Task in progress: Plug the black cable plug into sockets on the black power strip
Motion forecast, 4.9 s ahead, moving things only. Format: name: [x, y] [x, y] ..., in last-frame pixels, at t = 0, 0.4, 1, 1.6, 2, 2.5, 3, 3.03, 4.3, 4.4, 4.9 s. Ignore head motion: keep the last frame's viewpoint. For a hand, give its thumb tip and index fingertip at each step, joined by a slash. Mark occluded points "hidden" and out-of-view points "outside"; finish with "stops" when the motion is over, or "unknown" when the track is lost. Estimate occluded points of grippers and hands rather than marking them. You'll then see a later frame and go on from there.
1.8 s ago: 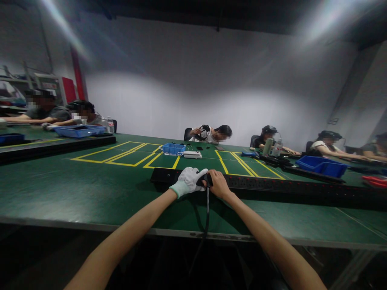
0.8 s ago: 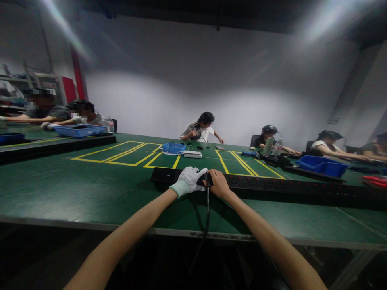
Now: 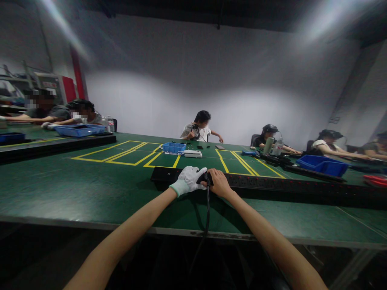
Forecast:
black cable plug: [207, 179] [207, 178] [207, 178] [207, 178] [208, 177] [208, 178] [214, 170] [213, 171] [199, 177] [199, 178] [203, 178]
left hand: [206, 187]/[205, 169] [205, 186]/[205, 169] [206, 186]/[205, 169] [206, 185]/[205, 169] [204, 188]/[204, 169] [198, 187]/[192, 172] [198, 188]/[191, 173] [198, 188]/[191, 173] [198, 186]/[193, 173] [199, 186]/[193, 173] [203, 186]/[196, 173]
right hand: [204, 181]/[207, 174] [203, 183]/[207, 174] [206, 182]/[208, 174] [205, 181]/[207, 175] [205, 180]/[207, 174] [204, 180]/[207, 174] [209, 170]/[211, 164] [207, 171]/[209, 165] [200, 184]/[199, 170] [202, 183]/[200, 170] [204, 183]/[203, 171]

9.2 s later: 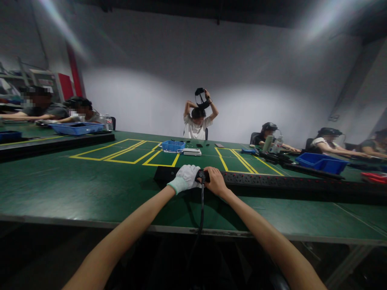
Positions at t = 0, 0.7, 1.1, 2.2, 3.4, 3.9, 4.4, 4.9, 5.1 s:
black cable plug: [203, 176] [203, 176] [203, 176] [203, 176] [204, 176] [206, 170] [192, 177] [195, 176] [194, 174]
long black power strip: [268, 186] [268, 186] [268, 186] [259, 184] [262, 184] [264, 186] [256, 185] stops
left hand: [203, 187]/[199, 171] [203, 186]/[199, 170] [203, 186]/[199, 170] [203, 185]/[199, 170] [198, 188]/[193, 172] [195, 188]/[190, 172] stops
right hand: [203, 178]/[204, 172] [202, 178]/[204, 172] [201, 178]/[204, 172] [202, 177]/[204, 172] [203, 178]/[202, 172] [201, 170]/[201, 164] [191, 178]/[190, 170] stops

